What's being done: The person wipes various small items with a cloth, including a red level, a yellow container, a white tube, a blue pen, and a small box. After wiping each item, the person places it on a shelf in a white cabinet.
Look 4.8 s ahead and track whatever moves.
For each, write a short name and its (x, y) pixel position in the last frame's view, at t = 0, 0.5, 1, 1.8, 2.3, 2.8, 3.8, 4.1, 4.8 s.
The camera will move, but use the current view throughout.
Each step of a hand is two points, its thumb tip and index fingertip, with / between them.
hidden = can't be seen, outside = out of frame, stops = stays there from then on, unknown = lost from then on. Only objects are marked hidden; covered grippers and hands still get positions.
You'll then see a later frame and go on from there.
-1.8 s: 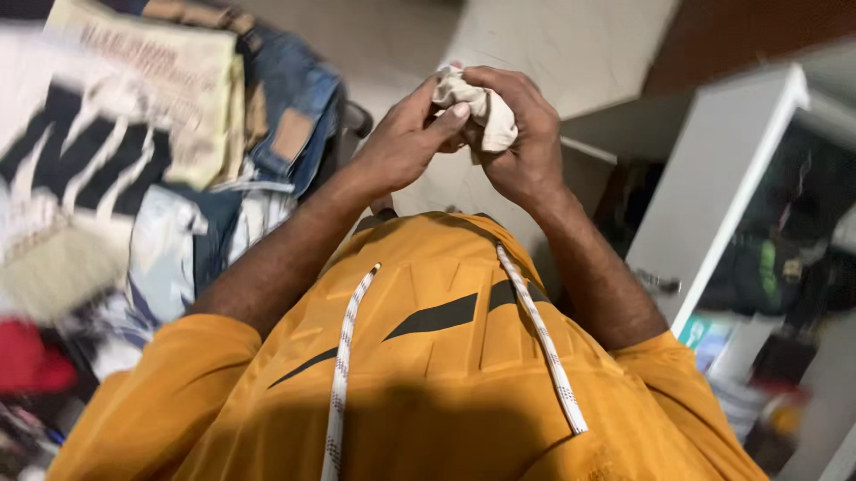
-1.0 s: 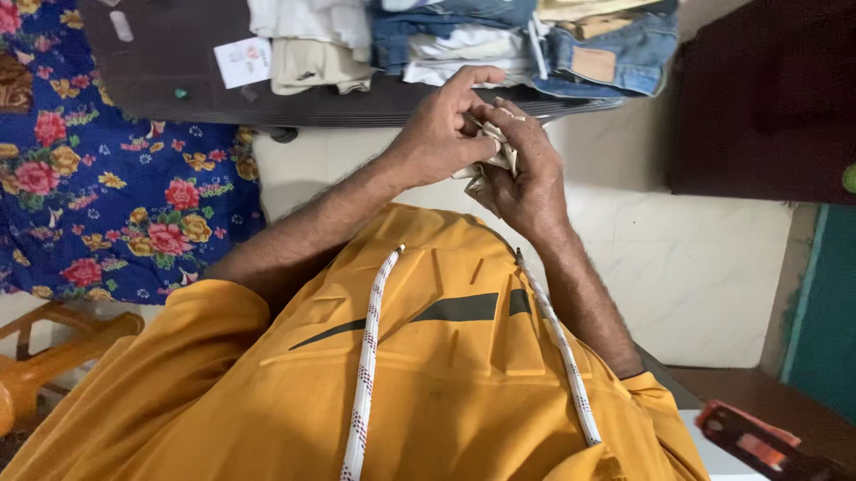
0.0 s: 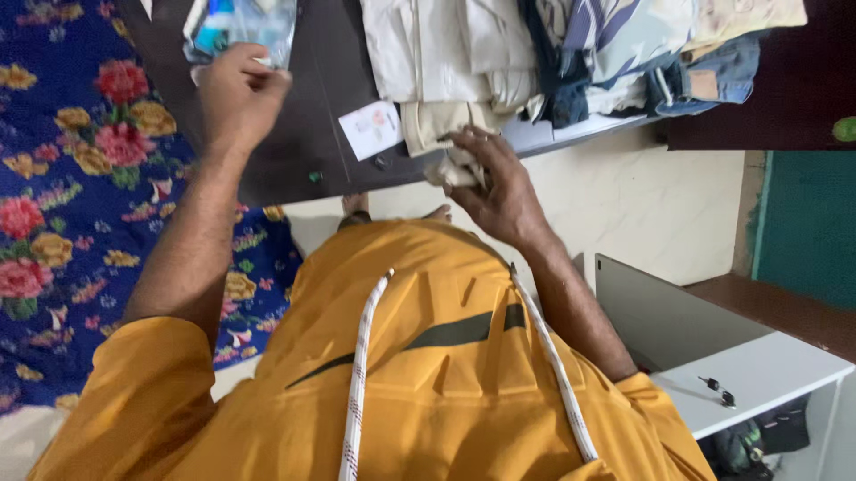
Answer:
crumpled off-white cloth: (457, 170) (462, 171) (450, 159) (415, 91) (497, 163) (517, 180) (492, 176) (495, 177) (521, 154)
red and white pen: hidden outside outside (352, 61) (487, 151) (493, 163) (490, 141) (510, 127) hidden
left hand: (285, 77)/(272, 52) outside outside (387, 79)/(389, 80) (473, 143)/(476, 138) (482, 146)/(478, 139) (493, 128)/(492, 123) (511, 150)/(509, 138) (520, 128)/(515, 138)
right hand: (447, 190)/(455, 135) (450, 189)/(463, 137) (440, 181)/(451, 127) (435, 125)/(446, 72) (497, 170)/(512, 143) (511, 181)/(512, 177) (503, 148)/(476, 171) (526, 144)/(487, 159) (546, 138)/(532, 121)

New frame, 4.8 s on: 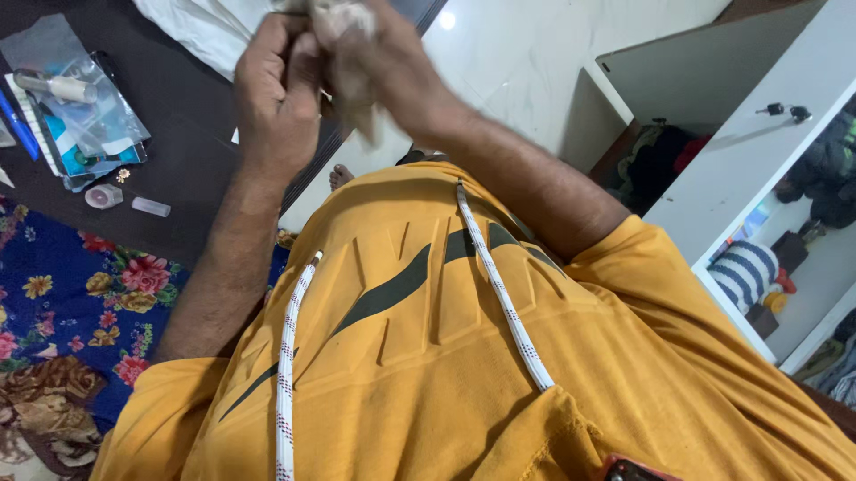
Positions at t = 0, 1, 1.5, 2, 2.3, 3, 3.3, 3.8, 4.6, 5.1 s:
crumpled off-white cloth: (349, 60) (368, 78) (368, 91) (360, 85) (356, 81) (336, 119) (344, 113) (355, 85) outside outside
red and white pen: hidden (344, 63) (345, 77) (330, 101) (319, 97) (267, 82) (236, 73) (290, 43) outside outside
left hand: (310, 40)/(328, 49) (326, 86)/(330, 103) (328, 90)/(336, 132) (305, 74)/(329, 81) (286, 73)/(303, 89) (246, 55)/(274, 74) (197, 53)/(232, 72) (232, 36)/(272, 29) outside outside
right hand: (351, 24)/(332, 15) (359, 20)/(330, 24) (361, 42)/(337, 45) unknown

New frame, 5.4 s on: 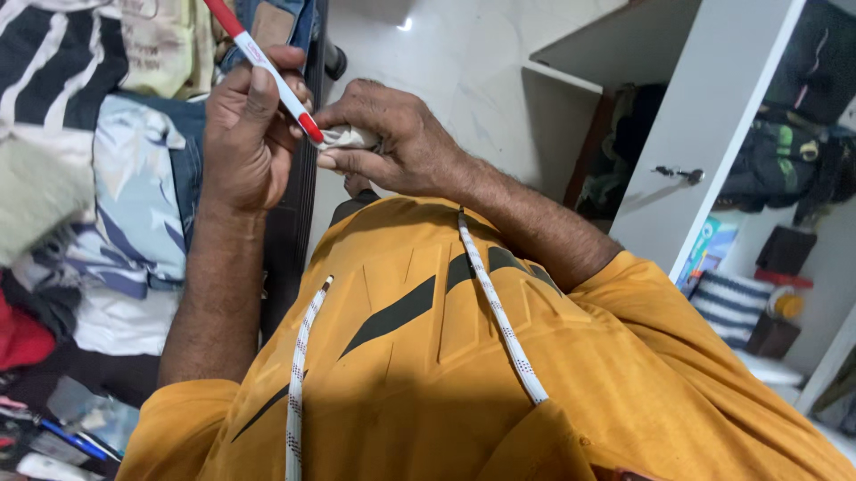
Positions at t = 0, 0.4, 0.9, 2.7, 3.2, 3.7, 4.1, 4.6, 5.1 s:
crumpled off-white cloth: (349, 138) (445, 46) (612, 41) (732, 60) (716, 77) (654, 59) (498, 77) (192, 194) (183, 286)
red and white pen: (259, 61) outside (764, 14) hidden hidden outside hidden hidden hidden
left hand: (258, 75)/(295, 66) outside (621, 34)/(609, 34) (724, 82)/(720, 68) (709, 97)/(707, 84) (650, 73)/(653, 61) (485, 97)/(468, 16) (210, 180)/(177, 150) (106, 395)/(174, 268)
right hand: (323, 167)/(317, 127) (419, 57)/(424, 18) (623, 40)/outside unknown

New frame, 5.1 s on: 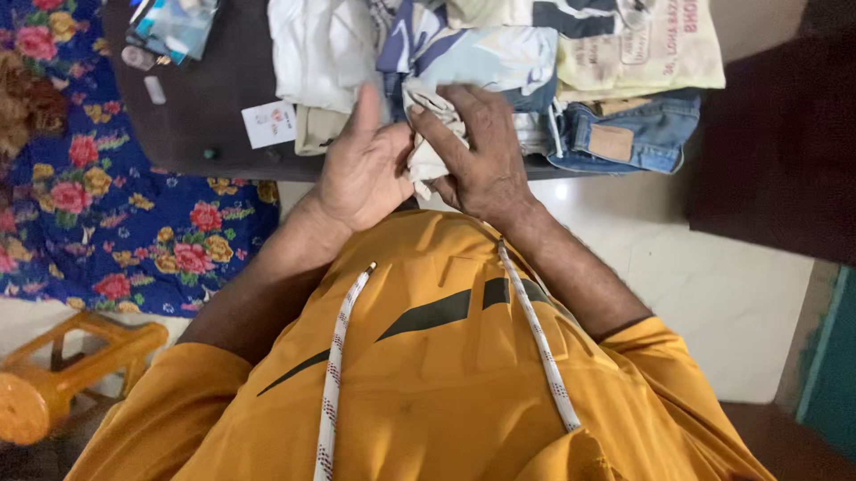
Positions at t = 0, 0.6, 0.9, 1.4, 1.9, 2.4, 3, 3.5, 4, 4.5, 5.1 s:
crumpled off-white cloth: (432, 134) (296, 31) (190, 16) (216, 50) (207, 60) (200, 60) outside (236, 85) (306, 160) (487, 228) (591, 259)
blue pen: (140, 12) (140, 12) (140, 12) (140, 12) (140, 12) outside outside outside (221, 76) (461, 266) (541, 302)
left hand: (353, 102)/(454, 129) (163, 45)/(285, 74) (137, 27)/(216, 22) (154, 10)/(148, 8) (168, 14)/(159, 4) (162, 6)/outside outside (140, 18)/(149, 4) (281, 110)/(303, 112) (454, 241)/(450, 229) (551, 277)/(545, 264)
right hand: (423, 169)/(419, 110) (303, 22)/(299, 19) (193, 22)/outside (205, 56)/(212, 27) (198, 60)/(202, 27) (190, 61)/(196, 27) (142, 17)/outside (250, 94)/(230, 51) (299, 156)/(306, 134) (510, 229)/(505, 214) (580, 261)/(606, 254)

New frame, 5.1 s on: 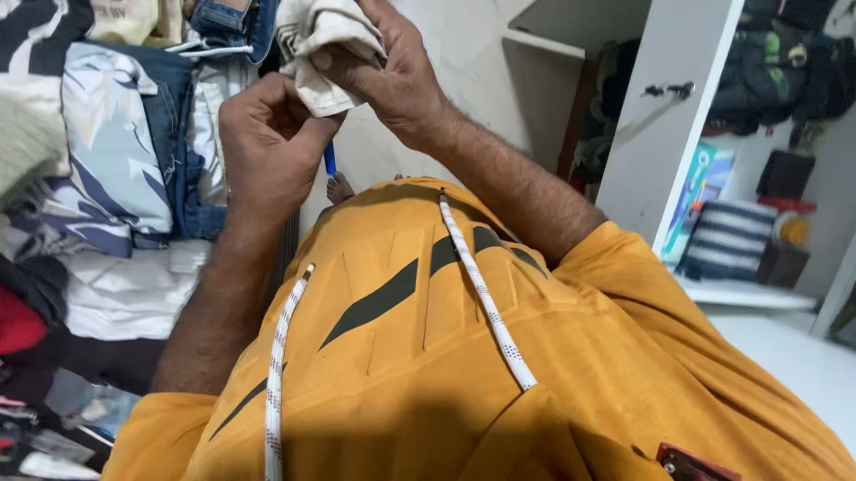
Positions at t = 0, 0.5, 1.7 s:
crumpled off-white cloth: (325, 48) (399, 8) outside
blue pen: (328, 140) (336, 35) outside
left hand: (343, 104)/(328, 108) (345, 60)/(344, 61) outside
right hand: (326, 64)/(320, 27) outside outside

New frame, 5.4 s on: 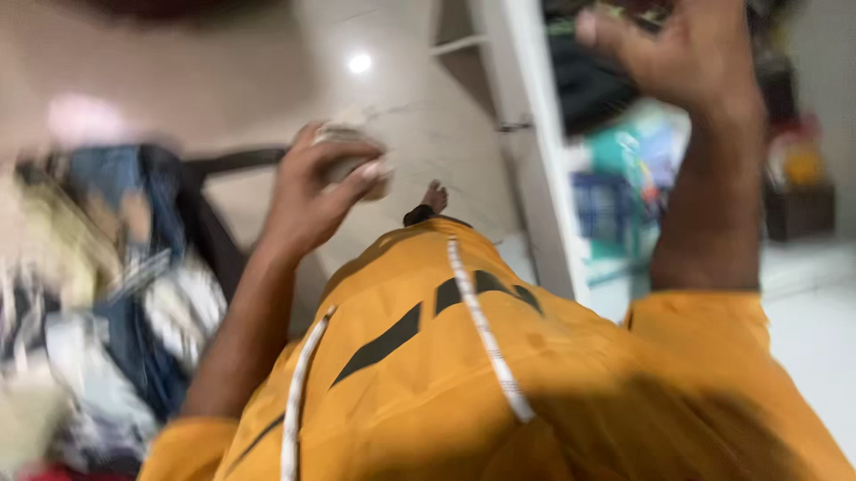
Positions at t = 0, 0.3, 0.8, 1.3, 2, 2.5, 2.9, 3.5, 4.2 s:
crumpled off-white cloth: (353, 150) (246, 301) outside outside outside outside outside outside outside
left hand: (376, 171)/(377, 154) (263, 316)/(256, 294) outside outside outside outside unknown
right hand: (593, 37)/(613, 15) (311, 336)/(212, 285) outside outside outside outside outside outside outside

